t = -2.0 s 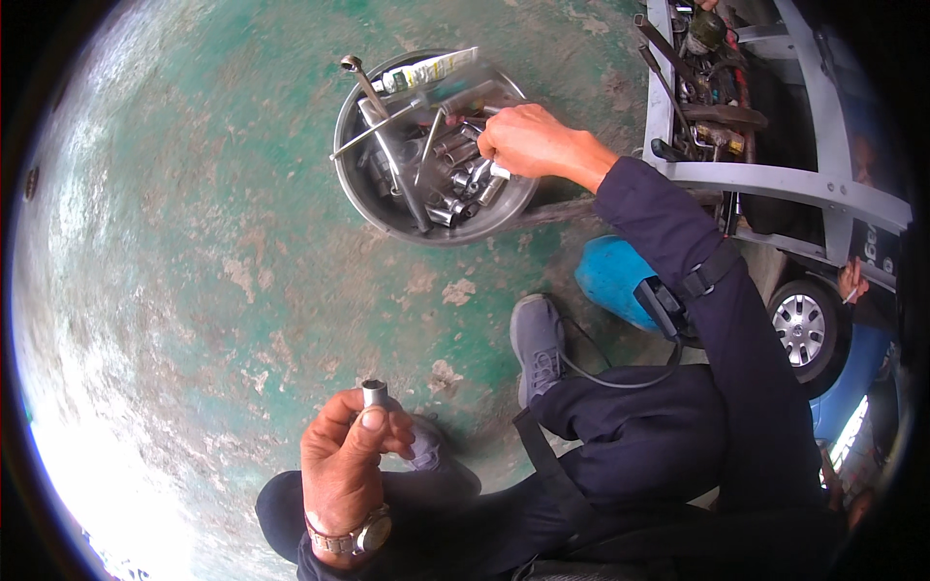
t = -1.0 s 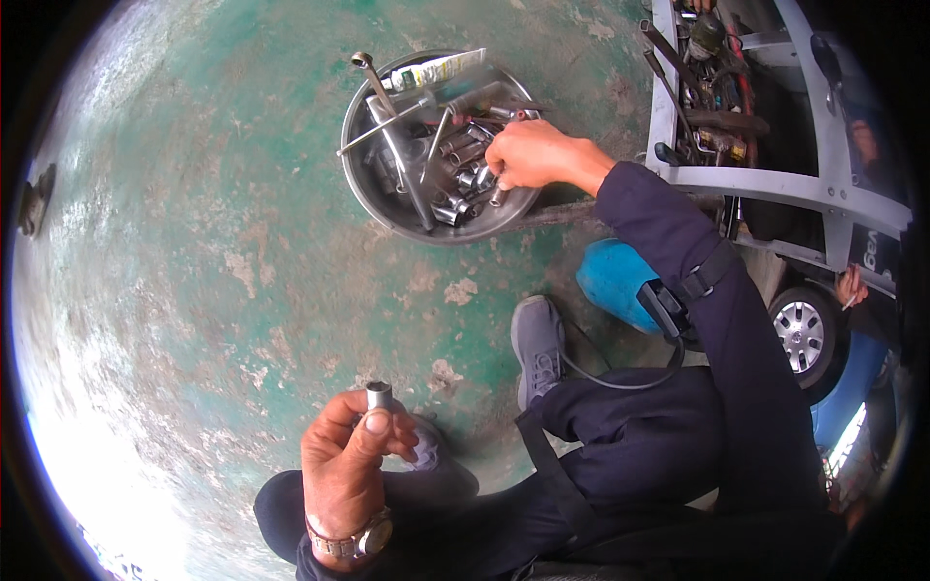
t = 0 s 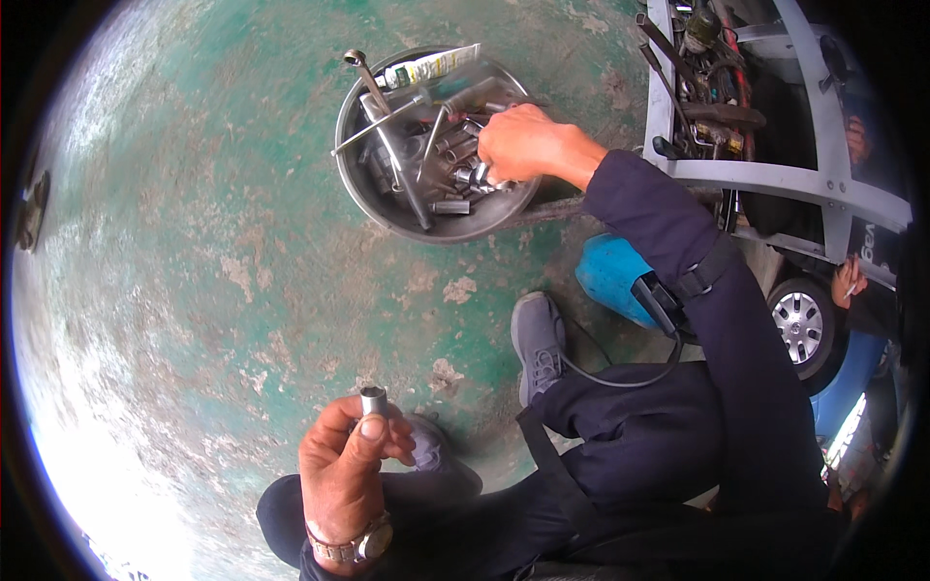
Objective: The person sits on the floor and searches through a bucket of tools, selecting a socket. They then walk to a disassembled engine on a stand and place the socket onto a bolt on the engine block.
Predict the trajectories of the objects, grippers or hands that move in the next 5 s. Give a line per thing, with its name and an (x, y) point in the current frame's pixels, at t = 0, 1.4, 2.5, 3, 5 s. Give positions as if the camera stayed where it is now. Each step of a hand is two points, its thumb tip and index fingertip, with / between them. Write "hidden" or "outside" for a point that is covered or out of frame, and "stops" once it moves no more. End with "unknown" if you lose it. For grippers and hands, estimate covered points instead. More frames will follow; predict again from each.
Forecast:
right hand: (504, 173)/(502, 164) (520, 195)/(500, 185) (460, 193)/(461, 191) (461, 202)/(461, 196) (484, 204)/(463, 193)

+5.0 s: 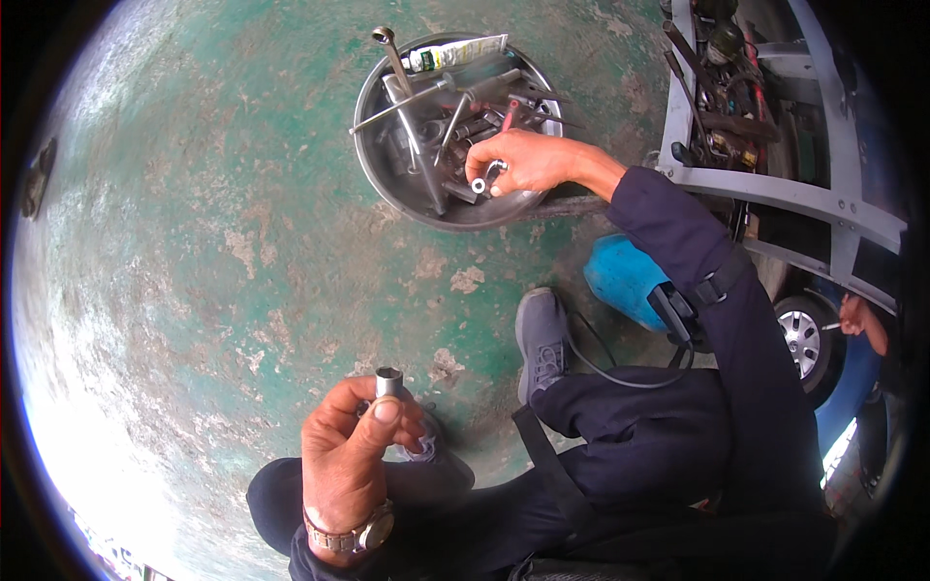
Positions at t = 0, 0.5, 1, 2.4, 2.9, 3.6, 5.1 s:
short chrome socket: (389, 382) (388, 381) hidden (396, 386) (395, 389) (359, 361) (331, 343)
chrome socket: (481, 184) (470, 182) hidden (386, 275) (394, 262) (454, 168) hidden
right hand: (499, 193)/(479, 182) (465, 174)/(457, 177) (471, 157)/(465, 166) (403, 291)/(381, 268) (394, 224)/(380, 253) (457, 154)/(453, 164) (416, 326)/(386, 308)

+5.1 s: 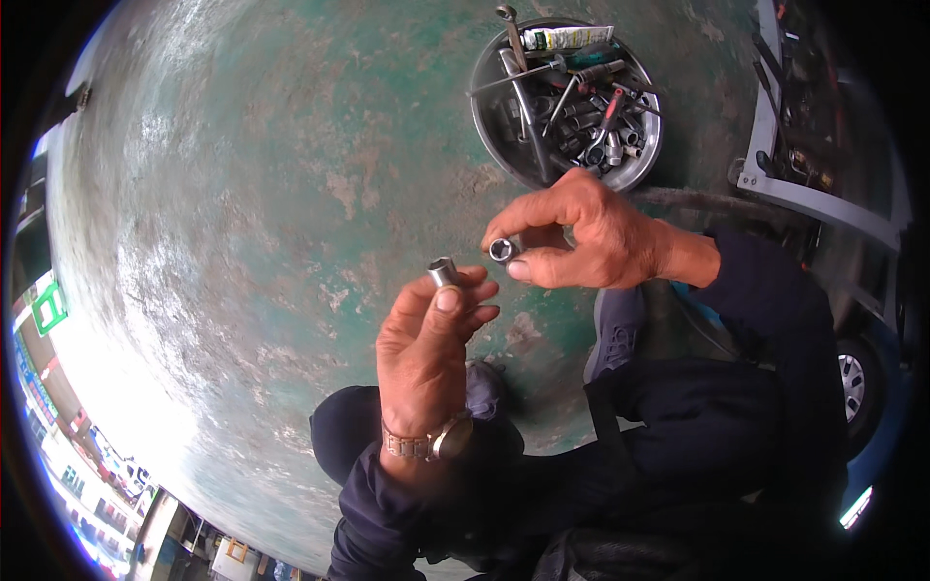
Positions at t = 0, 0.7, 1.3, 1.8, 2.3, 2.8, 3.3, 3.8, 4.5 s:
short chrome socket: (443, 273) (493, 302) (551, 391) (537, 416) hidden hidden hidden hidden hidden
small chrome socket: (504, 250) (512, 180) (575, 141) (510, 224) hidden hidden hidden hidden hidden
left hand: (442, 289)/(461, 273) (510, 331)/(502, 302) (551, 392)/(545, 359) (521, 420)/(549, 399) (606, 459)/(604, 447) outside unknown
right hand: (525, 269)/(500, 250) (528, 171)/(506, 203) (577, 147)/(584, 158) (503, 211)/(507, 210) (523, 243)/(540, 236) outside/(775, 580) unknown

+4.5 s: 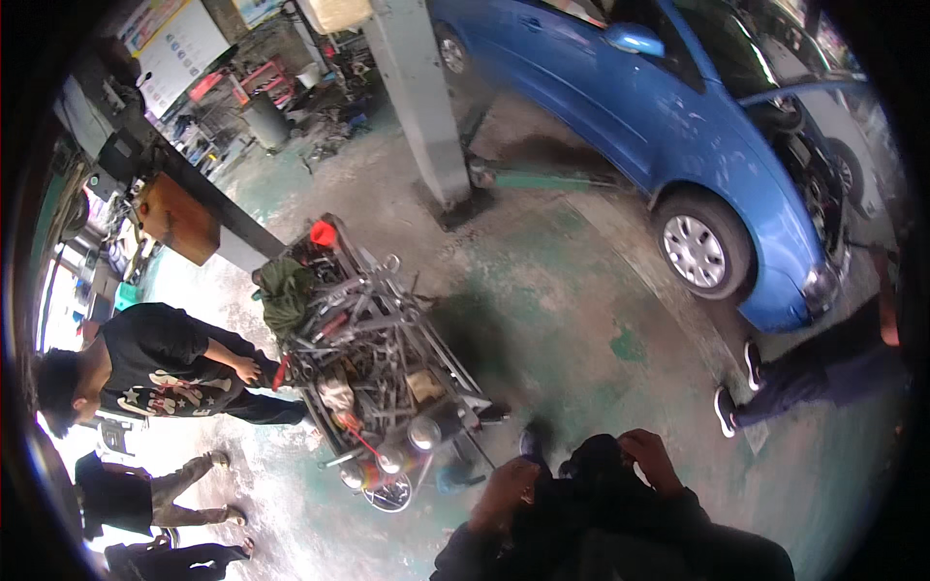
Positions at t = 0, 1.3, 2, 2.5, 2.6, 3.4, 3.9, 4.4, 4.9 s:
left hand: (534, 474)/(534, 475) (423, 168)/(426, 177) (351, 158)/(349, 158) (295, 148)/(297, 154) (296, 146)/(299, 153) (318, 93)/(318, 97) (307, 68)/(309, 69) (324, 61)/(325, 61) (337, 44)/(338, 45)
right hand: (623, 442)/(619, 444) (482, 150)/(484, 158) (375, 133)/(378, 137) (346, 125)/(347, 129) (347, 121)/(348, 125) (361, 75)/(360, 79) (369, 61)/(369, 62) (361, 47)/(362, 48) (348, 51)/(349, 51)

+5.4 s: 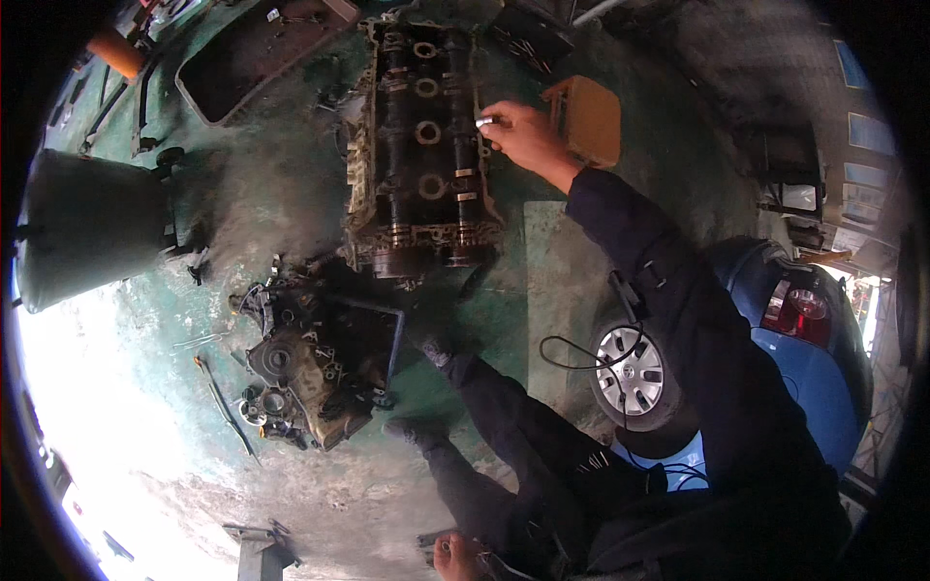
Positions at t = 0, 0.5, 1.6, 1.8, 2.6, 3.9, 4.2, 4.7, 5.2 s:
short chrome socket: hidden hidden hidden hidden hidden (522, 264) (563, 253) (483, 132) (461, 122)
small chrome socket: (484, 122) (461, 125) (462, 122) (472, 123) (515, 141) (559, 255) hidden hidden hidden
left hand: (481, 543)/(465, 544) (472, 539)/(465, 531) (473, 528)/(462, 520) (461, 524)/(452, 513) (460, 487)/(467, 486) (516, 273)/(528, 244) (576, 262)/(570, 260) (569, 278)/(550, 279) (550, 304)/(545, 306)
right hand: (483, 129)/(483, 119) (457, 132)/(457, 121) (454, 128)/(452, 116) (470, 132)/(468, 119) (509, 145)/(508, 147) (583, 255)/(567, 236) (567, 244)/(545, 230) (486, 132)/(485, 129) (463, 121)/(459, 109)

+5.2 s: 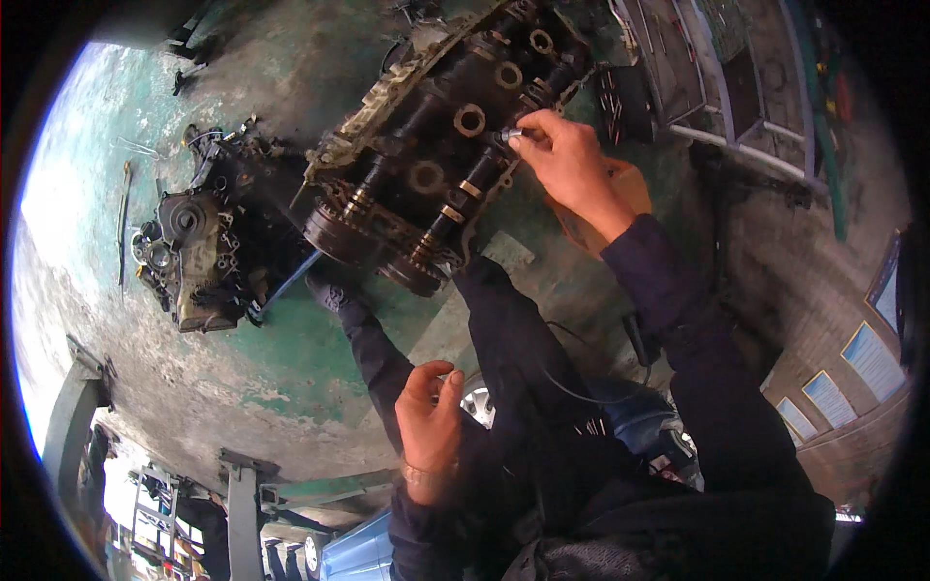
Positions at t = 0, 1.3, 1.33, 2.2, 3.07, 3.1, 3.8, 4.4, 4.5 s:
short chrome socket: (513, 137) (509, 137) (512, 136) (511, 136) hidden hidden (509, 135) (539, 140) (549, 147)
right hand: (516, 138)/(523, 123) (511, 145)/(520, 135) (512, 143)/(521, 132) (517, 146)/(518, 128) (501, 130)/(533, 135) (501, 130)/(532, 134) (512, 146)/(516, 128) (558, 127)/(538, 137) (566, 132)/(549, 150)

